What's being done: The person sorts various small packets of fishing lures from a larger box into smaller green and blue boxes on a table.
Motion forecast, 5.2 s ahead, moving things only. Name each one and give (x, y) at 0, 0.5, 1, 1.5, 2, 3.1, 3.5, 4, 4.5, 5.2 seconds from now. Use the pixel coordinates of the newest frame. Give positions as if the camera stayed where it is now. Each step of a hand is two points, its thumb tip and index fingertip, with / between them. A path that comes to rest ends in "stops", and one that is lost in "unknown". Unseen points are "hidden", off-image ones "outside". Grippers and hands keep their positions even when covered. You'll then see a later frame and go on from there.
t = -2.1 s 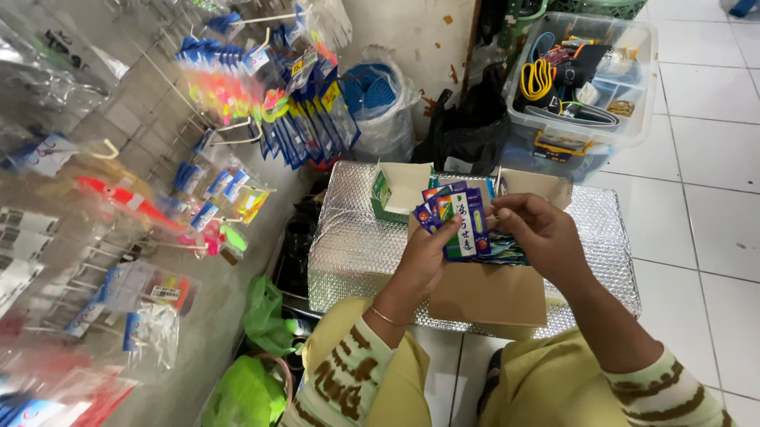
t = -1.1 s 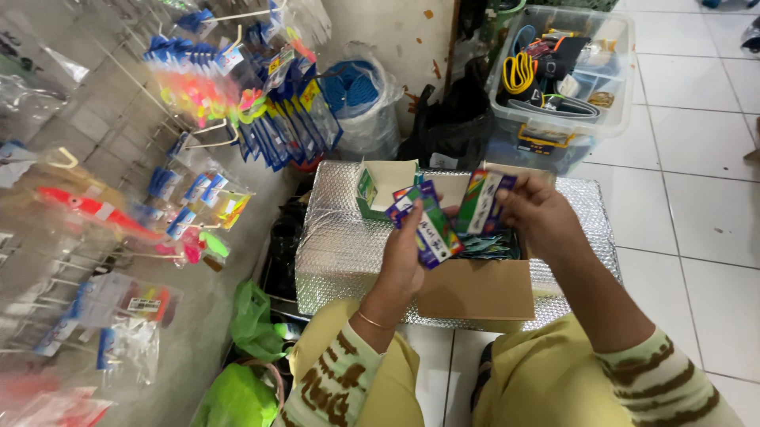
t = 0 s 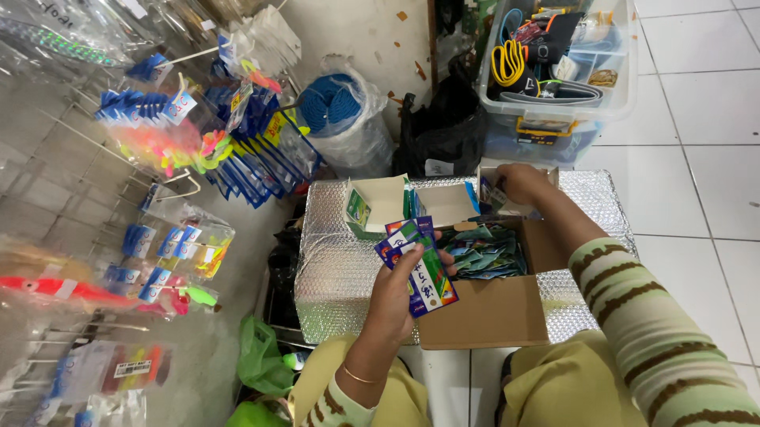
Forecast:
purple hook packet: (426, 278) (431, 278) (432, 280) (431, 283) (432, 278) (442, 277) (468, 259) (474, 280) (455, 243) (498, 180)
stack of purple hook packets: (406, 242) (411, 242) (411, 242) (412, 243) (409, 241) (414, 244) (417, 259) (434, 247) (406, 246) (399, 244)
left hand: (422, 253)/(440, 241) (427, 253)/(446, 243) (430, 255)/(449, 245) (430, 257)/(449, 245) (432, 264)/(444, 239) (442, 262)/(441, 263) (418, 243)/(432, 246) (466, 276)/(457, 264) (439, 256)/(427, 239) (411, 247)/(417, 234)
right hand: (506, 186)/(495, 183) (493, 193)/(490, 183) (489, 202)/(483, 172) (487, 201)/(491, 173) (494, 189)/(492, 165) (462, 278)/(467, 244) (486, 253)/(483, 229) (475, 259)/(465, 252) (463, 260)/(466, 248) (511, 174)/(509, 165)

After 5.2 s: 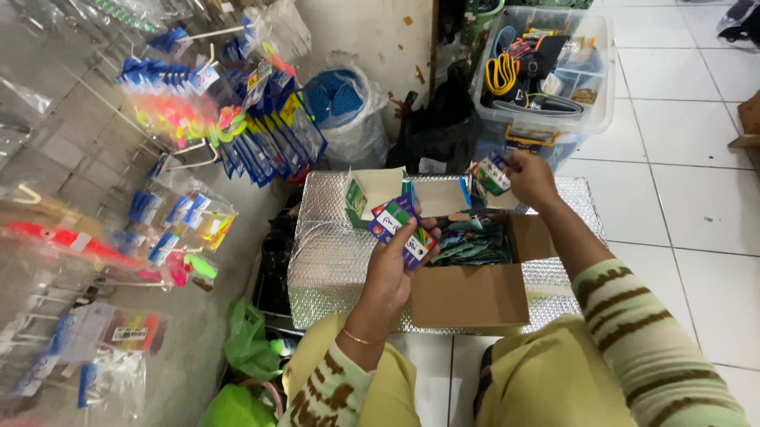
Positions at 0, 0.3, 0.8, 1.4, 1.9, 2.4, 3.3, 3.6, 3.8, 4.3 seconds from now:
purple hook packet: (493, 174) (489, 180) (484, 184) (482, 182) (480, 186) (480, 186) hidden hidden hidden hidden
purple hook packet: (400, 234) (407, 235) (416, 236) (421, 235) (424, 236) (421, 233) (463, 238) (470, 242) (468, 246) (466, 221)
stack of purple hook packets: (401, 225) (409, 227) (416, 223) (421, 222) (421, 223) (415, 221) (410, 224) (422, 228) (424, 230) (407, 226)
left hand: (413, 227)/(418, 218) (423, 233)/(427, 223) (433, 236)/(438, 225) (438, 234)/(443, 224) (430, 231)/(447, 222) (432, 231)/(439, 216) (431, 228)/(435, 221) (455, 242)/(445, 227) (461, 250)/(447, 235) (442, 237)/(430, 224)
right hand: (504, 171)/(502, 163) (500, 180)/(496, 177) (498, 186)/(491, 182) (485, 194)/(488, 184) (493, 177)/(491, 167) (452, 247)/(453, 227) (481, 222)/(483, 210) (480, 225)/(484, 206) (480, 228)/(482, 210) (475, 226)/(475, 217)

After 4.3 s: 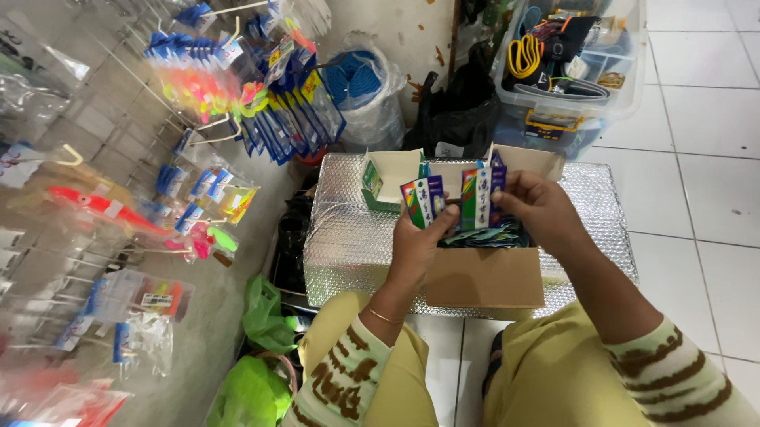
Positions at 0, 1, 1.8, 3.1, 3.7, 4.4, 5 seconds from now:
purple hook packet: (482, 198) (506, 164) (505, 163) (495, 165) (495, 165) hidden hidden
stack of purple hook packets: (423, 202) (434, 201) (440, 204) (446, 203) (459, 199) (515, 163) (508, 161)
left hand: (457, 213)/(446, 201) (456, 213)/(453, 204) (458, 210)/(455, 201) (431, 196)/(453, 200) (456, 207)/(451, 210) (445, 208)/(452, 201) (460, 209)/(468, 205)
right hand: (491, 204)/(491, 195) (518, 165)/(509, 163) (509, 169)/(503, 162) (460, 212)/(459, 214) (471, 201)/(472, 198) (519, 152)/(515, 148) (521, 163)/(513, 165)

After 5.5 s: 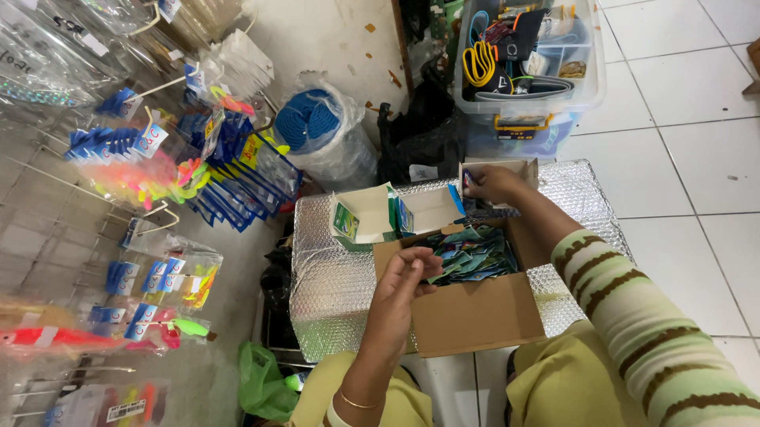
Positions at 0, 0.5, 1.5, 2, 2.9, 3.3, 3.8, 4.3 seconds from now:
left hand: (418, 268)/(430, 260) (420, 268)/(433, 262) (417, 269)/(431, 264) (417, 270)/(433, 265) (404, 266)/(416, 258) (387, 257)/(396, 247) stops
right hand: (460, 196)/(472, 188) (473, 204)/(471, 188) (458, 184)/(472, 194) (454, 195)/(472, 199) (480, 181)/(475, 171) (448, 278)/(432, 248) (440, 284)/(429, 262) (438, 262)/(442, 262)

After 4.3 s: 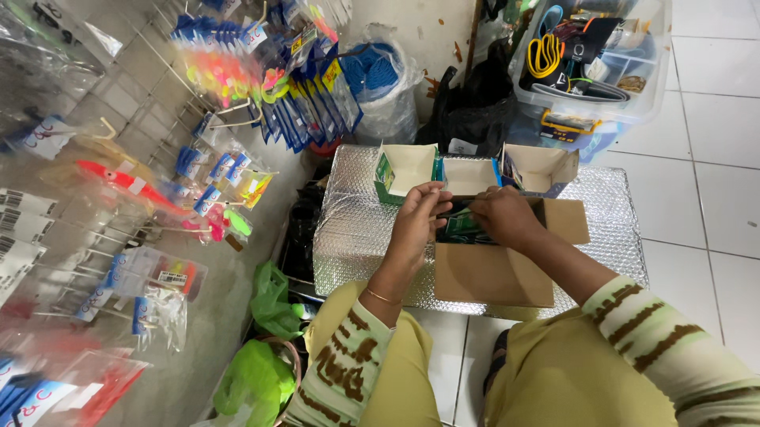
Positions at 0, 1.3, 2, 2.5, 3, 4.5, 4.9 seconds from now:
green hook packet: hidden (473, 224) (498, 205) (524, 191) (534, 156) (389, 174) (386, 175)
purple hook packet: hidden hidden (472, 224) (456, 189) (461, 202) (524, 239) (502, 227)
bunch of assorted hook packets: (463, 223) (462, 201) (453, 206) (423, 192) (437, 205) (486, 233) (466, 228)
left hand: (437, 197)/(443, 191) (461, 214)/(475, 214) (465, 222)/(476, 212) (445, 216)/(447, 199) (451, 224)/(440, 196) (494, 256)/(505, 241) (483, 248)/(490, 232)
right hand: (473, 222)/(477, 224) (481, 213)/(488, 191) (500, 213)/(516, 184) (539, 192)/(533, 185) (547, 162)/(554, 162) (389, 176)/(388, 176) (394, 165)/(394, 167)

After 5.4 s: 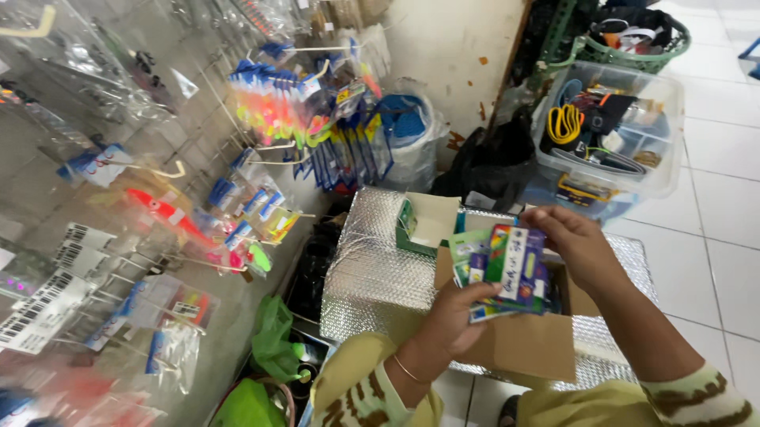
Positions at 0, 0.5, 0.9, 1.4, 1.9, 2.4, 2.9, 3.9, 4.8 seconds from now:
purple hook packet: (517, 267) (528, 270) (546, 265) (573, 237) (554, 223) (561, 228) (541, 228) (536, 226) hidden
bunch of assorted hook packets: (479, 273) (494, 280) (505, 280) (477, 261) (482, 263) (487, 263) (498, 264) (496, 271) (513, 265)
left hand: (503, 296)/(507, 271) (525, 295)/(519, 276) (527, 298)/(524, 281) (484, 275)/(482, 243) (487, 268)/(482, 259) (489, 269)/(485, 259) (503, 267)/(496, 257) (497, 281)/(493, 255) (525, 269)/(517, 254)
right hand: (533, 224)/(522, 229) (549, 277)/(540, 262) (552, 270)/(552, 266) (589, 243)/(596, 239) (569, 224)/(570, 215) (568, 220)/(565, 215) (554, 223)/(543, 219) (546, 233)/(546, 235) (543, 245)/(536, 231)

